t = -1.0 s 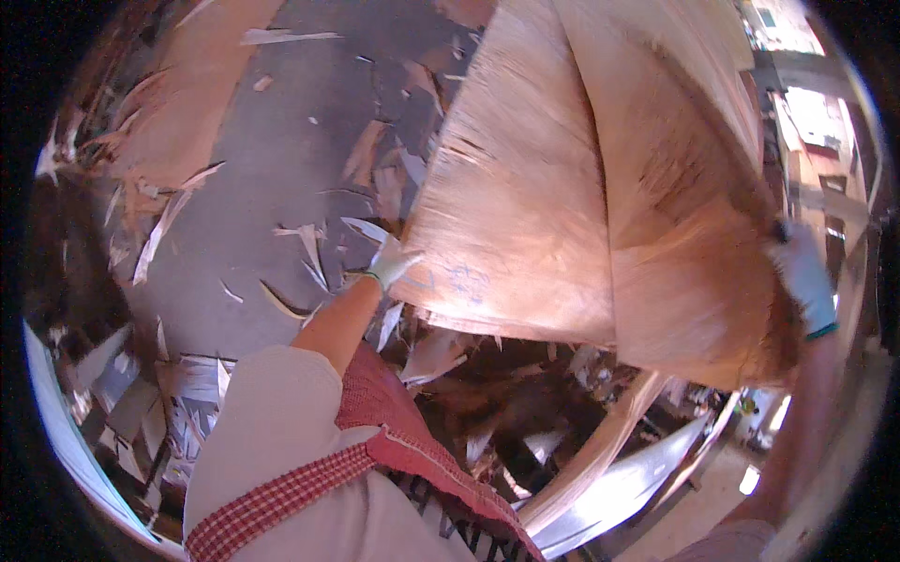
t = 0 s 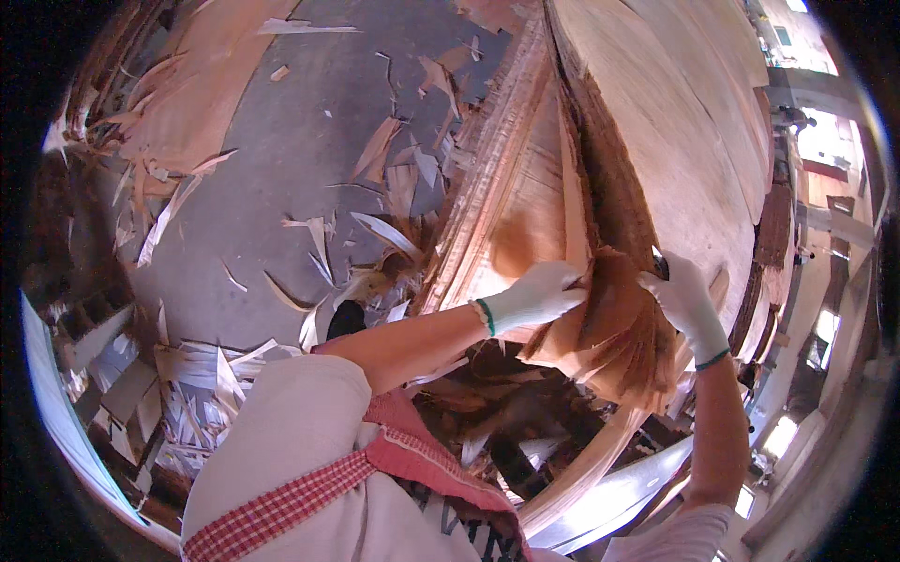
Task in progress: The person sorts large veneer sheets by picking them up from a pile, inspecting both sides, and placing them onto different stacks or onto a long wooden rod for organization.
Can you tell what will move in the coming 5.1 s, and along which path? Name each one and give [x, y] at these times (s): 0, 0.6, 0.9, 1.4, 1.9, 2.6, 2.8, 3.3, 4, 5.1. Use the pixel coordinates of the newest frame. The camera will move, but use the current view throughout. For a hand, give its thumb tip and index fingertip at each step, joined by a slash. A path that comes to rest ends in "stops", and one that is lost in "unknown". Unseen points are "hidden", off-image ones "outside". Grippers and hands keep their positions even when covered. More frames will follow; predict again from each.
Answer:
bunch of large veneer sheets: [619, 183] [572, 192] [573, 196] [672, 208] [707, 221] [590, 210] [629, 219] stops
long folded veneer sheet: [612, 443] [612, 443] [612, 443] [612, 443] [612, 443] [612, 443] [612, 443] [667, 468] [680, 369] [687, 508]
small dark knife: [660, 263] [580, 257] [576, 257] [759, 246] [814, 248] [592, 380] [597, 460] [599, 486] [601, 441] [621, 543]
left hand: [583, 296]/[568, 288] [505, 282]/[500, 275] [502, 282]/[492, 275] [417, 245]/[428, 253] [433, 255]/[434, 256] [324, 234]/[318, 230] [356, 219]/[352, 214] [616, 336]/[609, 320] [664, 343]/[652, 336] [688, 484]/[686, 481]
right hand: [641, 279]/[650, 268] [555, 260]/[554, 259] [553, 265]/[554, 261] [749, 252]/[756, 235] [802, 257]/[807, 236] [590, 379]/[586, 370] [600, 455]/[594, 452] [602, 482]/[594, 480] [602, 438]/[595, 441] [621, 540]/[621, 542]

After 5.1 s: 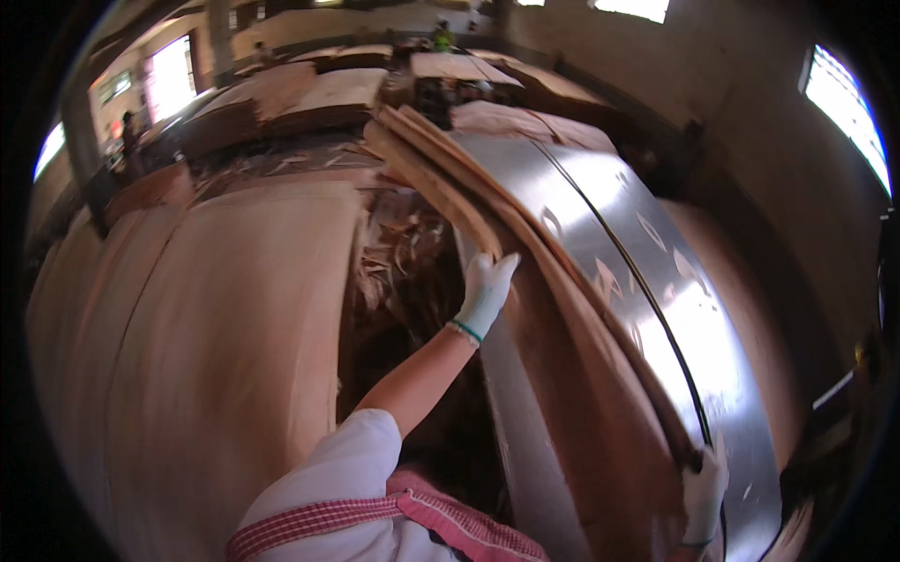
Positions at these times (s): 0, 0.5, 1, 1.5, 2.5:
long folded veneer sheet: [584, 344] [620, 433] [643, 420] [594, 426] [564, 326]
small dark knife: [695, 459] outside outside [565, 486] [598, 465]
left hand: [510, 254]/[504, 259] [522, 296]/[521, 306] [527, 260]/[522, 271] [477, 226]/[474, 236] [517, 224]/[517, 216]
right hand: [687, 462]/[693, 452] outside [670, 543]/[662, 555] [575, 480]/[558, 487] [594, 465]/[601, 462]

